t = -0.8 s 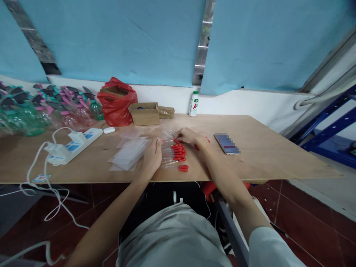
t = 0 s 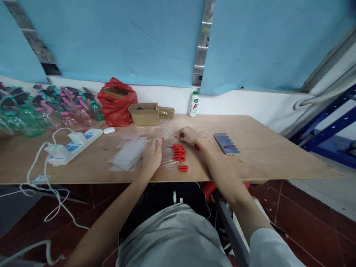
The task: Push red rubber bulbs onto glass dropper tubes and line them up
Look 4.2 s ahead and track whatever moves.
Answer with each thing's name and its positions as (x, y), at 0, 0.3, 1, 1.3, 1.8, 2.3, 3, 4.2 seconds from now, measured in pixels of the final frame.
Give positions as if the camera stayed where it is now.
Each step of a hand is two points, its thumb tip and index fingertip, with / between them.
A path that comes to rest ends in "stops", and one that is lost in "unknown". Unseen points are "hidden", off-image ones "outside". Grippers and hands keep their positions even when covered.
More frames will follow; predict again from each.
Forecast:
red rubber bulb: (162, 139) (162, 139) (157, 137) (155, 136) (167, 128) hidden hidden hidden
left hand: (158, 140)/(163, 143) (160, 146)/(161, 144) (160, 147)/(164, 149) (161, 147)/(164, 148) (161, 147)/(161, 143) (162, 148)/(163, 143) (163, 147)/(164, 142) (168, 145)/(164, 138)
right hand: (182, 140)/(179, 139) (171, 135)/(167, 132) unknown

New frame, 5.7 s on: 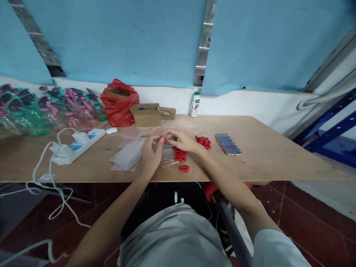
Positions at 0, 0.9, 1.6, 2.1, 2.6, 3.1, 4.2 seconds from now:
red rubber bulb: (165, 141) (172, 128) (170, 137) (171, 139) (171, 141) (173, 136) (172, 141)
glass dropper tube: (160, 140) (164, 139) (165, 139) (166, 141) (167, 143) (167, 140) (167, 144)
left hand: (162, 139)/(162, 139) (162, 141)/(165, 144) (163, 140)/(168, 141) (165, 142)/(169, 140) (167, 144)/(170, 143) stops
right hand: (167, 141)/(161, 136) (170, 131)/(169, 130) (168, 139)/(167, 136) (169, 141)/(169, 138) (170, 144)/(169, 141) (173, 139)/(171, 137) (173, 143)/(172, 142)

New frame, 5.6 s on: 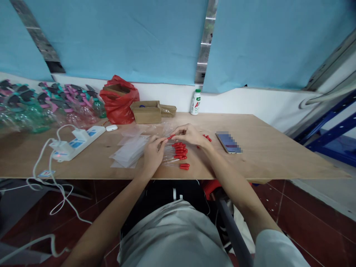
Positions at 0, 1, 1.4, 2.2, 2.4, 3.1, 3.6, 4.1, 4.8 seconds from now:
glass dropper tube: hidden hidden hidden hidden (152, 134) (166, 135) (164, 139) stops
red rubber bulb: hidden hidden hidden hidden hidden hidden hidden (198, 134) (182, 127)
left hand: (166, 140)/(168, 140) (159, 139)/(159, 134) (158, 139)/(160, 137) (167, 145)/(170, 148) (166, 144)/(168, 148) (163, 139)/(164, 137) (162, 140)/(166, 140) stops
right hand: (172, 140)/(171, 137) (178, 136)/(177, 135) (177, 140)/(178, 143) (159, 134)/(155, 134) (157, 135)/(155, 137) (169, 136)/(168, 135) (193, 128)/(193, 129) (198, 133)/(200, 135) (180, 129)/(180, 129)

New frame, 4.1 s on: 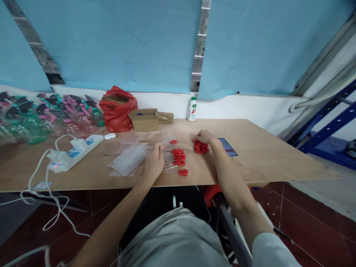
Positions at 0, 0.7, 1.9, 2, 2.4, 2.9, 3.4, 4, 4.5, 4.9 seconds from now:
red rubber bulb: (195, 140) (179, 134) (170, 143) (170, 143) (171, 144) (173, 142) (171, 141) (170, 143) stops
right hand: (195, 138)/(197, 140) (177, 135)/(178, 135) (169, 145)/(168, 144) (169, 145)/(169, 144) (170, 147)/(170, 146) (170, 146)/(170, 144) (172, 144)/(169, 141) stops

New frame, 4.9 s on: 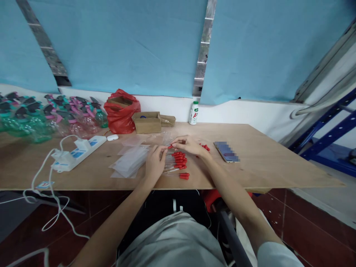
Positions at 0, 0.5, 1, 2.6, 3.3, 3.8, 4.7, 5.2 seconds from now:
glass dropper tube: hidden hidden hidden hidden (173, 139) (175, 141) (167, 149) (167, 147)
red rubber bulb: hidden hidden hidden hidden hidden hidden (191, 139) (172, 145)
left hand: (166, 150)/(168, 150) (162, 151)/(163, 146) (162, 152)/(164, 148) (159, 149)/(160, 147) (162, 150)/(162, 143) (168, 152)/(171, 151) (167, 151)/(169, 149) (166, 150)/(166, 149)

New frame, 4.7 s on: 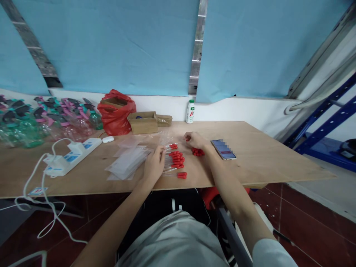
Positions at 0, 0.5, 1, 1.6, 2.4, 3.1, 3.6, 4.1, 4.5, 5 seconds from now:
red rubber bulb: (187, 138) (169, 145) (167, 146) (168, 146) (169, 150) (169, 145) (169, 148) stops
right hand: (189, 143)/(184, 140) (169, 149)/(169, 144) (167, 150)/(167, 147) (167, 150)/(168, 148) (168, 152)/(167, 150) (169, 147)/(168, 144) (169, 150)/(169, 148) stops

